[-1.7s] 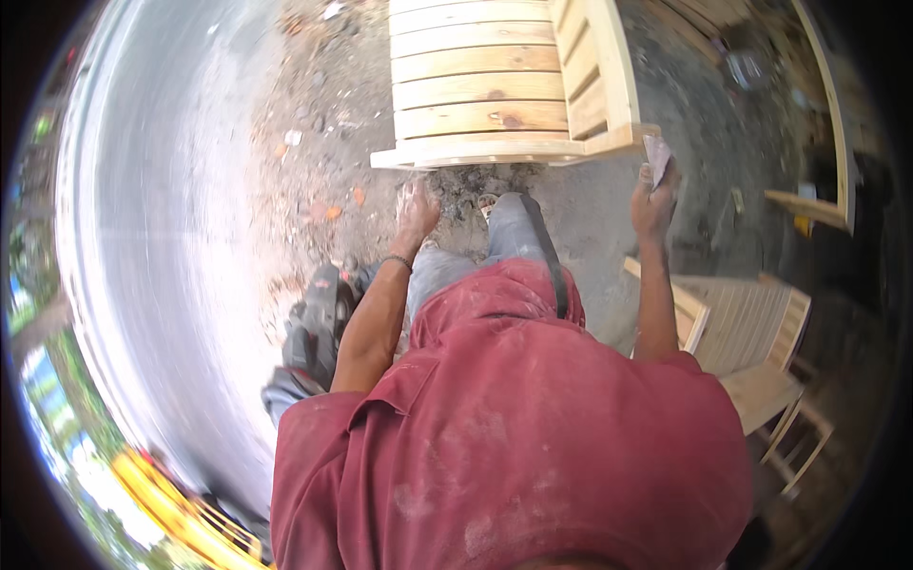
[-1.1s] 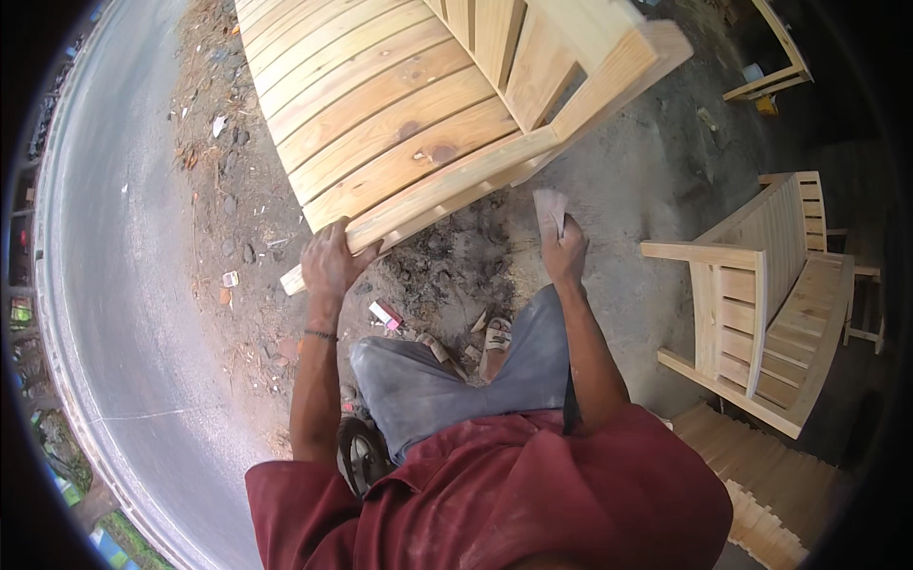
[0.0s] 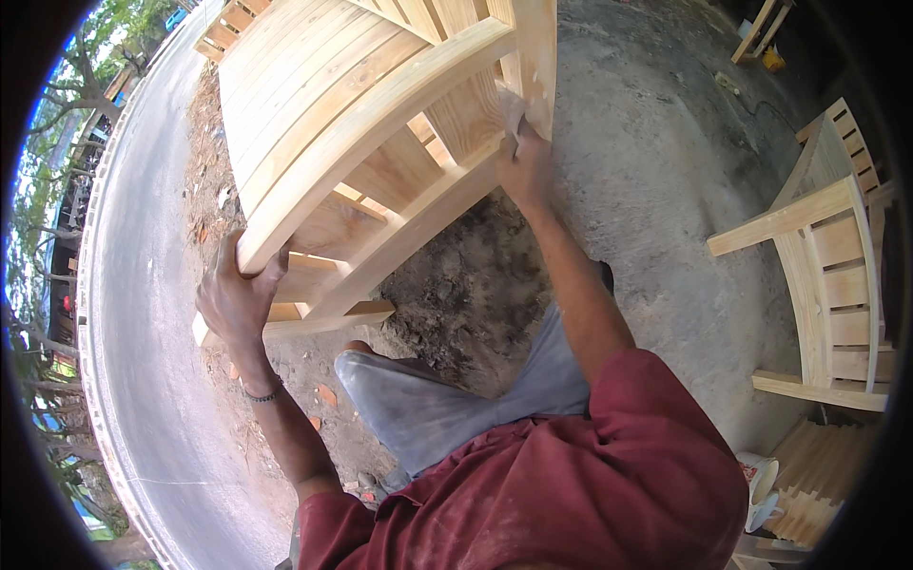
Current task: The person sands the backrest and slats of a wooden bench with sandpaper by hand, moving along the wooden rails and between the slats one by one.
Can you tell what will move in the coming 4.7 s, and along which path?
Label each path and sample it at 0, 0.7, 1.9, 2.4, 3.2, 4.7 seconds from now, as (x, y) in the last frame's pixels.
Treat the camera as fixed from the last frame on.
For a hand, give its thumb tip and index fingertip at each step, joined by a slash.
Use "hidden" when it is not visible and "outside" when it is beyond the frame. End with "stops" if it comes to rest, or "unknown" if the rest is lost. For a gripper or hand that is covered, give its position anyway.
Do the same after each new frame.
folded sandpaper sheet: (511, 115) (502, 78) (488, 72) (491, 81) (492, 78) (519, 75)
right hand: (510, 128)/(504, 93) (500, 112)/(495, 76) (486, 106)/(478, 78) (491, 107)/(485, 74) (494, 106)/(493, 99) (509, 96)/(512, 78)

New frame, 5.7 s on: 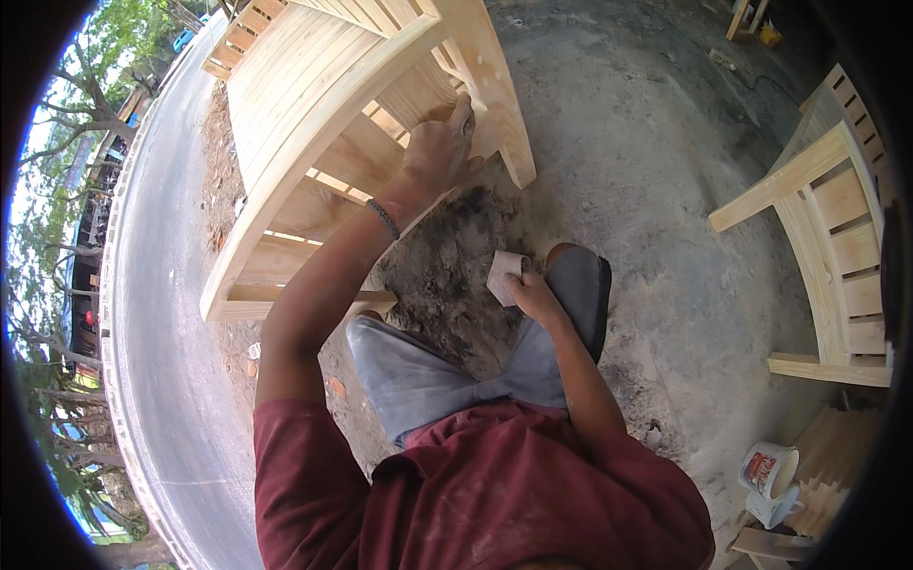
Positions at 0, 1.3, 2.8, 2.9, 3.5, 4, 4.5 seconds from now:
folded sandpaper sheet: (505, 276) (424, 130) (388, 113) (394, 120) (404, 129) (413, 137) (418, 130)
left hand: (473, 160)/(461, 114) (226, 198)/(210, 183) (248, 181)/(250, 181) (249, 180)/(250, 182) (246, 176)/(248, 178) (255, 180)/(258, 186) (254, 179)/(260, 188)
right hand: (504, 276)/(504, 280) (421, 165)/(420, 146) (399, 139)/(379, 113) (396, 134)/(380, 109) (381, 128)/(385, 129) (402, 144)/(407, 152) (408, 158)/(411, 124)

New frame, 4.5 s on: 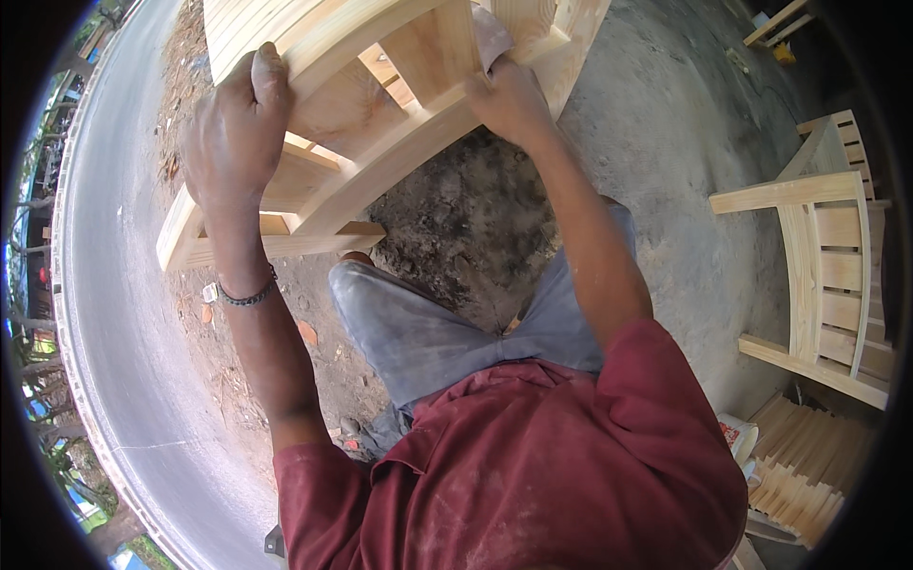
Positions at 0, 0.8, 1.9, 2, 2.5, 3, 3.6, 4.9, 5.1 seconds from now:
folded sandpaper sheet: (491, 38) (483, 34) (519, 45) (510, 38) (514, 38) (538, 40) (527, 45) (492, 46) (470, 109)
left hand: (269, 52)/(265, 73) (268, 53)/(267, 67) (287, 57)/(285, 88) (292, 59)/(293, 87) (297, 49)/(299, 83) (304, 41)/(312, 72) (308, 41)/(309, 71) (284, 52)/(280, 92) (300, 44)/(283, 86)
right hand: (473, 67)/(480, 31) (470, 65)/(475, 57) (489, 69)/(498, 43) (482, 60)/(494, 36) (482, 63)/(499, 31) (509, 63)/(522, 40) (526, 39)/(512, 29) (499, 84)/(501, 62) (466, 145)/(467, 104)

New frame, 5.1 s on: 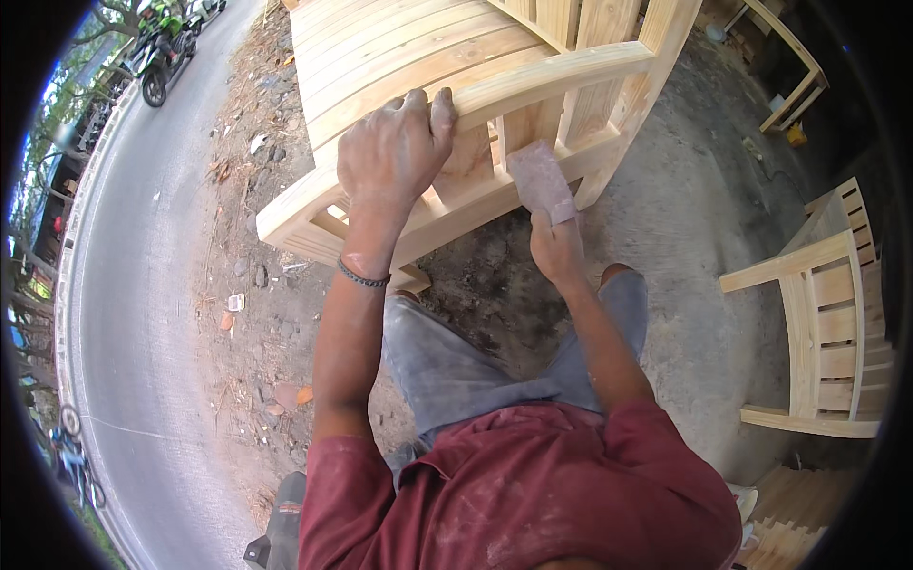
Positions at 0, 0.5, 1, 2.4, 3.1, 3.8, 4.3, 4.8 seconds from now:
folded sandpaper sheet: (542, 181) (505, 157) (494, 141) (494, 150) (496, 156) (477, 135) (462, 131) (473, 151)
left hand: (444, 97)/(414, 125) (444, 105)/(407, 130) (438, 101)/(405, 128) (429, 92)/(402, 109) (433, 93)/(402, 106) (424, 93)/(392, 119) (420, 96)/(397, 120) (426, 102)/(406, 126)
right hand: (537, 209)/(540, 177) (495, 183)/(494, 129) (484, 162)/(485, 120) (485, 173)/(483, 139) (491, 176)/(487, 164) (481, 175)/(475, 150) (465, 172)/(460, 160) (469, 171)/(474, 143)

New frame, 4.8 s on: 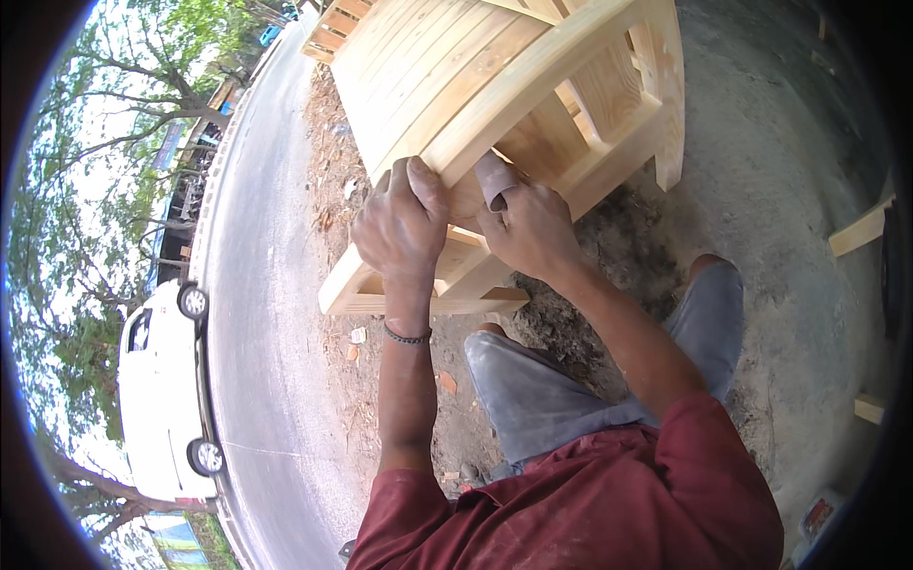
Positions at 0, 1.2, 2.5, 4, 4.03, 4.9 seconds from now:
folded sandpaper sheet: (494, 178) (487, 178) (540, 298) (464, 224) (462, 234) (448, 234)
left hand: (412, 158)/(413, 180) (392, 163)/(392, 158) (504, 314)/(485, 292) (370, 222)/(368, 193) (361, 227)/(358, 201) (351, 216)/(349, 201)
right hand: (495, 201)/(492, 170) (492, 205)/(490, 175) (540, 307)/(541, 296) (467, 253)/(474, 251) (454, 256)/(458, 246) (440, 267)/(451, 242)

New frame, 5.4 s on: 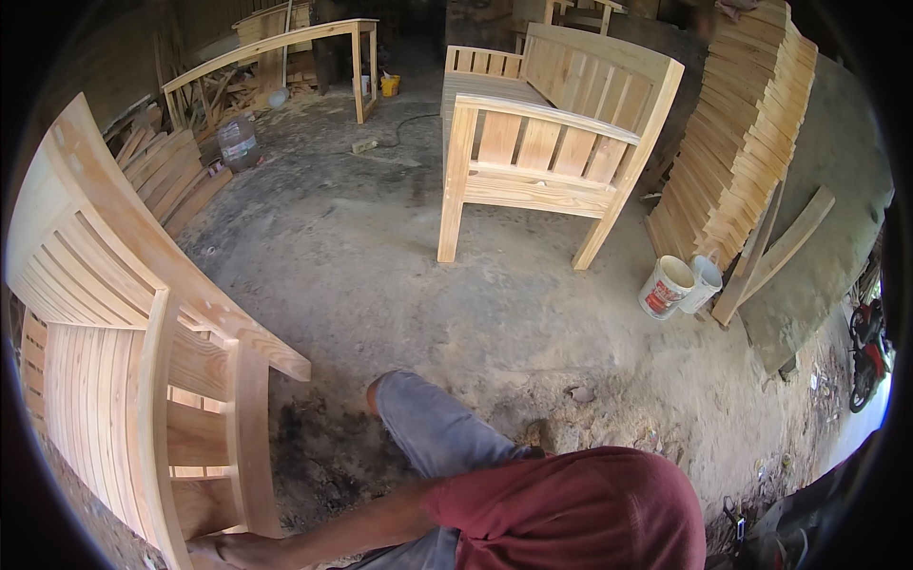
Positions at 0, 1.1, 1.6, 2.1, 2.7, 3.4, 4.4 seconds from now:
folded sandpaper sheet: (204, 550) (206, 554) (206, 554) (212, 551) (224, 542) (211, 548) outside
right hand: outside/(201, 553) outside/(203, 555) outside/(199, 552) outside/(204, 553) (228, 559)/(199, 540) outside/(194, 546) outside

